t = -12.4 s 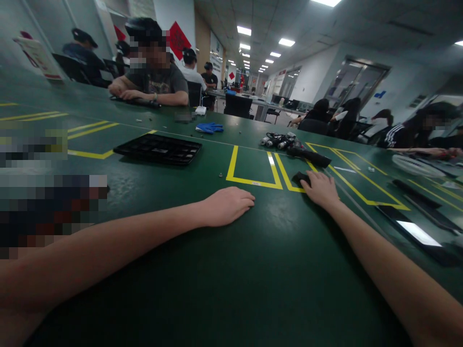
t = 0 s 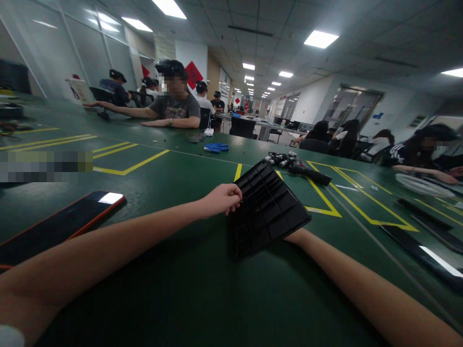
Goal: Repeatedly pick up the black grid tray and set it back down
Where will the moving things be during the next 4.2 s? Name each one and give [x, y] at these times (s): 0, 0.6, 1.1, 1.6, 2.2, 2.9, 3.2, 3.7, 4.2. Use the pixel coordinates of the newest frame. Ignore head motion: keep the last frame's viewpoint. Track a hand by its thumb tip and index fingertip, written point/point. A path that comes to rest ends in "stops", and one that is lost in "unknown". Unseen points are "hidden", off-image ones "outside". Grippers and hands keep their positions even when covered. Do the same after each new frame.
black grid tray: [266, 208] [268, 209] [229, 170] [186, 172] [187, 172] [187, 172] [187, 172] [188, 172] [193, 173]
small glossy black block: hidden hidden [283, 191] [297, 197] [298, 197] [298, 197] [298, 197] [298, 197] [289, 197]
left hand: [238, 202]/[240, 200] [250, 213]/[244, 202] [220, 177]/[212, 176] [189, 165]/[180, 168] [234, 197]/[241, 193] [243, 206]/[246, 198] [229, 196]/[227, 196] [192, 161]/[189, 162] [193, 175]/[183, 177]

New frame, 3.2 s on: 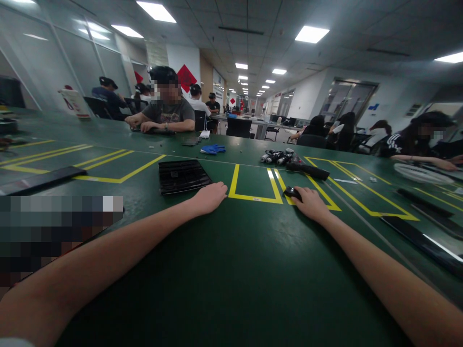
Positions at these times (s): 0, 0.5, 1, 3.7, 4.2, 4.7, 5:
black grid tray: [184, 176] [185, 177] [190, 177] [262, 205] [262, 206] [248, 194] [189, 171]
small glossy black block: [294, 195] [294, 195] [286, 195] hidden hidden hidden [304, 191]
left hand: [227, 198]/[225, 198] [188, 165]/[185, 167] [190, 179]/[180, 181] [244, 202]/[241, 203] [250, 216]/[246, 199] [238, 203]/[232, 190] [199, 175]/[183, 177]

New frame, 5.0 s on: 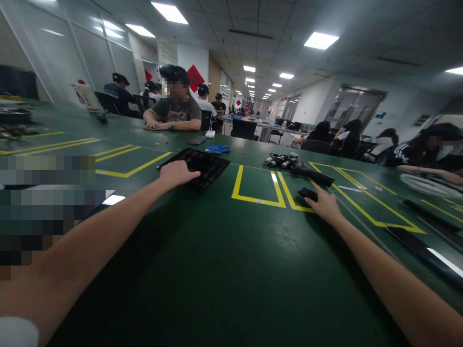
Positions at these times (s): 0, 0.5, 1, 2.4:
black grid tray: [195, 169] [183, 173] [183, 173] hidden
left hand: [204, 173]/[188, 174] [219, 182]/[229, 174] [250, 219]/[258, 215] unknown
right hand: [305, 194]/[311, 185] [270, 202]/[275, 185] [271, 204]/[271, 191] [305, 198]/[313, 190]

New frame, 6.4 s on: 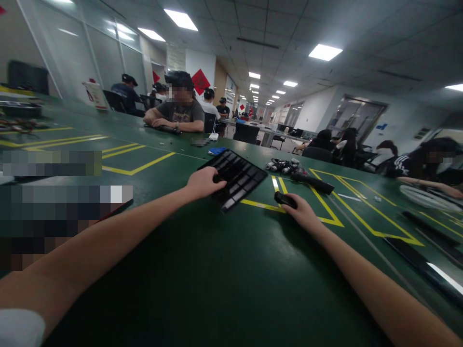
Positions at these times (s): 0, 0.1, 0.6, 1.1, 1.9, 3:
black grid tray: [233, 177] [213, 171] [189, 175] stops
small glossy black block: [286, 200] [300, 200] [314, 206] stops
left hand: [225, 183]/[216, 179] [210, 174]/[198, 176] [216, 180]/[226, 173] [247, 222]/[255, 219] [232, 202]/[230, 202] [200, 178]/[186, 178]
right hand: [281, 207]/[282, 197] [297, 204]/[300, 196] [285, 201]/[290, 191] [301, 200]/[304, 192] [307, 207]/[310, 201] [307, 207]/[311, 201]

